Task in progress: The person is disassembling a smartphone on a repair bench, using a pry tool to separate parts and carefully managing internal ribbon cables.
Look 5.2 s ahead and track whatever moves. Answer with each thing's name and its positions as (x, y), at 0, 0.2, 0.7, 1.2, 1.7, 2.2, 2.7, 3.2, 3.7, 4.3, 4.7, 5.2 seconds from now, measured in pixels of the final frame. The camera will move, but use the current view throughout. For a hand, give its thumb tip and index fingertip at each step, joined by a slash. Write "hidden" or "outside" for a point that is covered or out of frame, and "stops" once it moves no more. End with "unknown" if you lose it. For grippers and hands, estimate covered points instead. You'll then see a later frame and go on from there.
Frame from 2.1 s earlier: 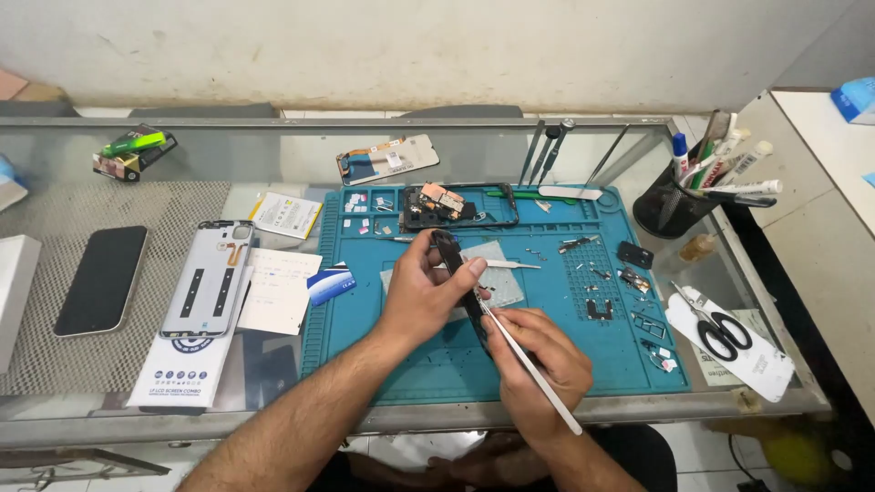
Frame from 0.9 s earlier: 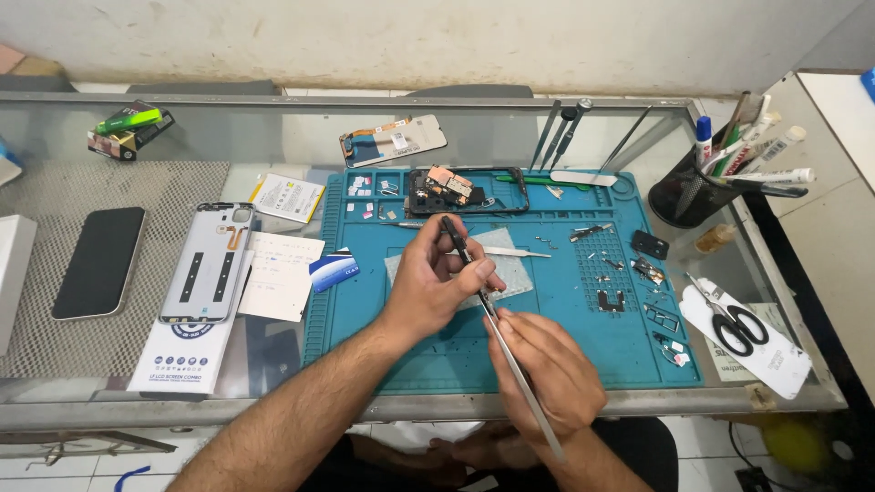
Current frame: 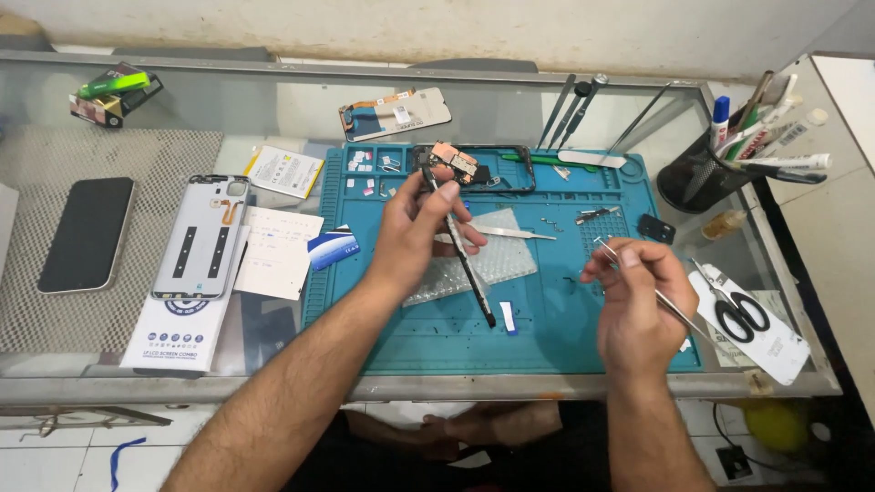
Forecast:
smartphone display chassis with exposed metal interior: (458, 246) (432, 222) (404, 217) (432, 226) (409, 218) (417, 224) (430, 231) (439, 233) (440, 233) (429, 223) (435, 227) (449, 234)
long silver tweezers: (655, 291) (665, 304) (668, 280) (615, 246) (612, 293) (581, 314) (723, 312) (716, 265) (650, 221) (740, 291) (765, 309) (707, 181)
left hand: (452, 184)/(454, 177) (409, 157)/(431, 154) (385, 143)/(409, 143) (421, 164)/(443, 148) (375, 149)/(424, 144) (402, 157)/(441, 152) (420, 164)/(444, 156) (438, 173)/(446, 160) (439, 171)/(447, 157) (418, 161)/(428, 151) (425, 165)/(434, 160) (448, 179)/(451, 162)
right hand: (634, 250)/(620, 256) (628, 247)/(614, 236) (617, 218)/(592, 235) (560, 213)/(569, 211) (581, 276)/(600, 273) (573, 285)/(581, 286) (640, 263)/(688, 272) (687, 233)/(709, 241) (649, 189)/(657, 193) (706, 275)/(723, 278) (721, 290)/(767, 294) (654, 164)/(644, 167)

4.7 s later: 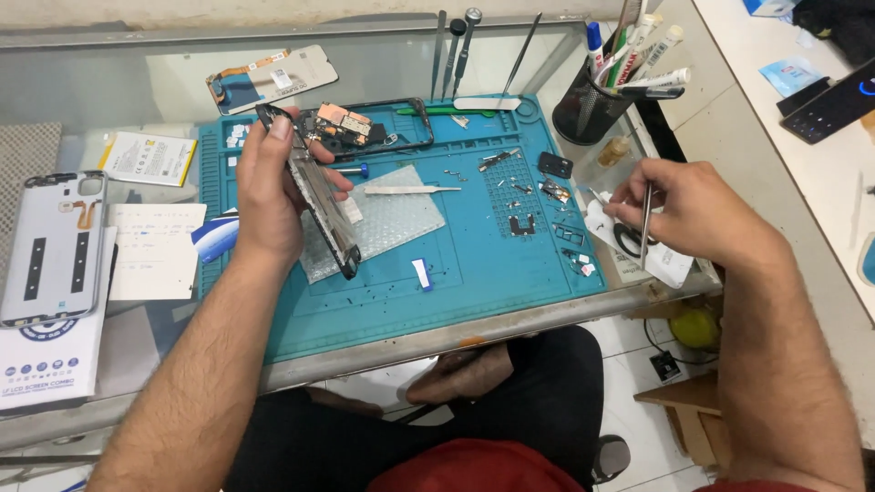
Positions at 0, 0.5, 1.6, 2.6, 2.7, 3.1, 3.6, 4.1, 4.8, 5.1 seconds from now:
smartphone display chassis with exposed metal interior: (316, 194) (331, 199) (327, 233) (318, 214) (306, 202) (303, 196) (311, 194) (331, 205) (299, 206) (317, 249)
long silver tweezers: (645, 224) (577, 107) (536, 125) (555, 70) (517, 43) (490, 97) (480, 99) stops
left hand: (282, 125)/(302, 120) (312, 138)/(321, 120) (310, 161)/(386, 179) (294, 137)/(331, 127) (276, 126)/(320, 116) (264, 127)/(312, 142) (262, 124)/(317, 146) (297, 124)/(352, 150) (271, 120)/(307, 139) (335, 174)/(338, 179)
right hand: (611, 214)/(648, 210) (531, 98)/(523, 103) (488, 92)/(493, 85) (515, 59)/(520, 53) (517, 92)/(522, 80) (514, 115)/(529, 114) (457, 164)/(450, 150) (458, 177)/(452, 168) (427, 204)/(417, 204) (425, 193)/(421, 195)

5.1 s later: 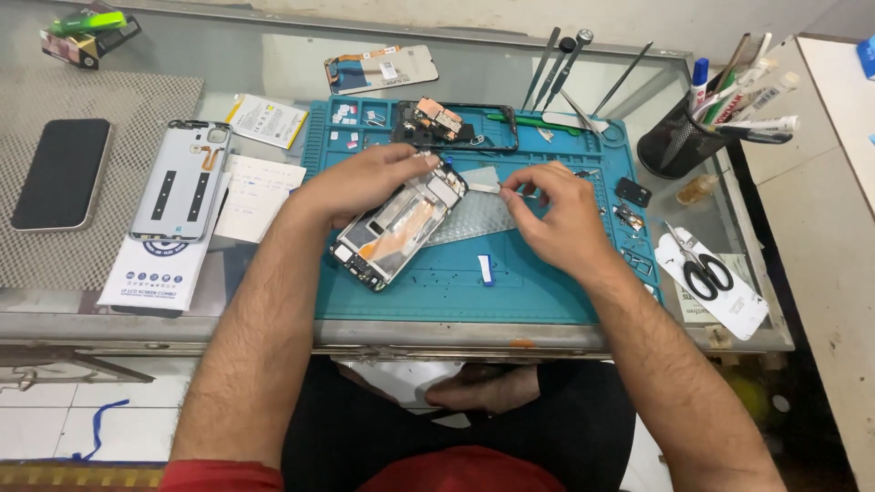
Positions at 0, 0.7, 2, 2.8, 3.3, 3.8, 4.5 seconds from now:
smartphone display chassis with exposed metal interior: (399, 223) (406, 234) (412, 242) stops
flat metal pry blade: (574, 120) (574, 120) (574, 120) (574, 120) (574, 120) (558, 119) (509, 156)
tiny flex ribbon cable: (520, 193) (504, 189) (498, 190) (498, 199) (472, 159) (473, 166) (478, 156)
left hand: (432, 157)/(428, 165) (443, 194)/(431, 179) (446, 201)/(433, 196) (496, 210)/(501, 194) (461, 159)/(468, 155) (463, 168)/(472, 161) (461, 155)/(466, 148)
right hand: (507, 191)/(503, 191) (510, 187)/(506, 186) (505, 190)/(506, 188) (501, 197)/(496, 205) (572, 117)/(575, 108) (573, 117)/(566, 126) (486, 169)/(491, 147)

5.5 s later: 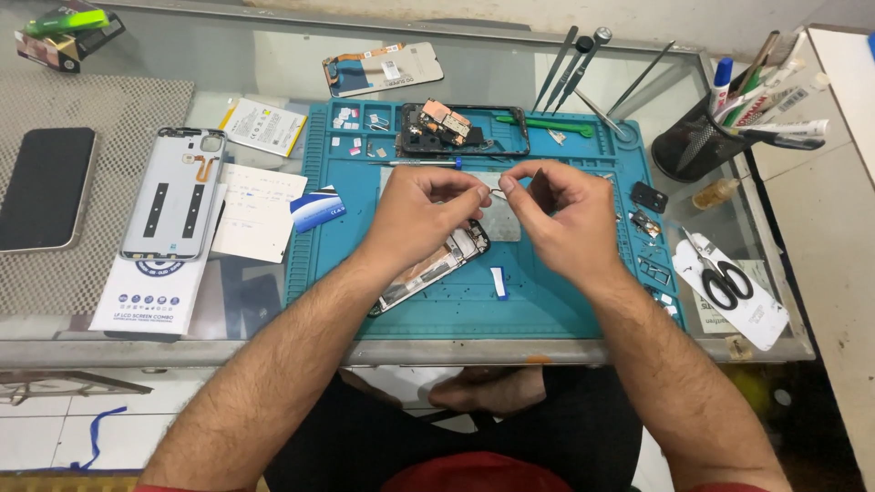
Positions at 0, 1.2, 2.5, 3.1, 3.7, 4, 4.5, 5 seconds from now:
flat metal pry blade: (536, 184) (538, 190) (552, 171) stops
tiny flex ribbon cable: (495, 190) (480, 164) (492, 177) stops
left hand: (485, 194)/(491, 187) (472, 164)/(478, 160) (483, 175)/(489, 173) stops
right hand: (506, 180)/(505, 176) (534, 183)/(521, 180) (518, 181)/(518, 169) stops

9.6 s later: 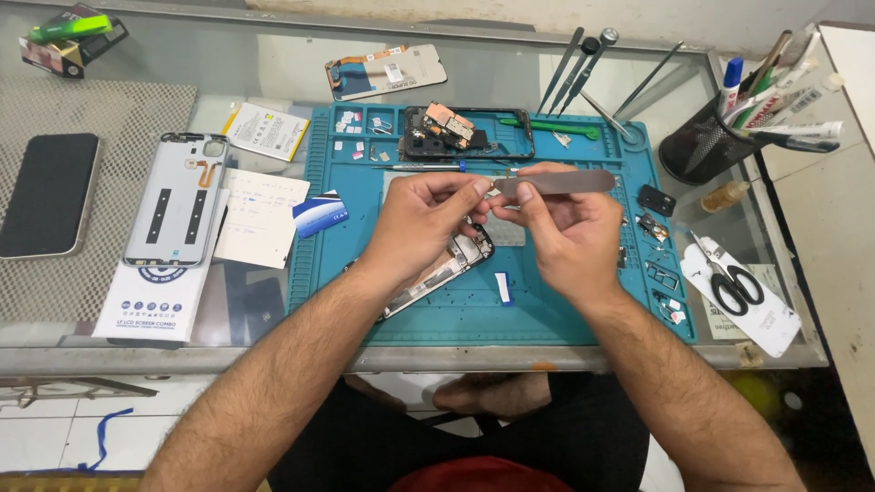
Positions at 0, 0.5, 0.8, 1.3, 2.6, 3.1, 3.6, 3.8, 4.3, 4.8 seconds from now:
flat metal pry blade: (554, 183) (552, 183) (551, 183) (550, 183) (549, 189) (553, 181) (555, 182) (573, 175) (506, 221) hidden
tiny flex ribbon cable: (494, 187) (492, 186) (491, 186) (491, 184) (490, 197) (496, 203) (495, 198) (490, 184) (476, 173) (462, 160)
left hand: (486, 185)/(492, 181) (485, 186)/(490, 181) (484, 186)/(491, 181) (486, 187)/(492, 184) (490, 200)/(493, 183) (492, 210)/(498, 185) (491, 204)/(494, 187) (484, 193)/(486, 179) (472, 180)/(471, 165) (454, 164)/(456, 148)
right hand: (521, 187)/(516, 175) (520, 188)/(516, 174) (520, 188)/(516, 175) (517, 191)/(514, 176) (515, 190)/(506, 182) (523, 186)/(510, 180) (524, 184)/(513, 179) (546, 177)/(534, 175) (525, 235)/(518, 223) (458, 226)/(452, 219)

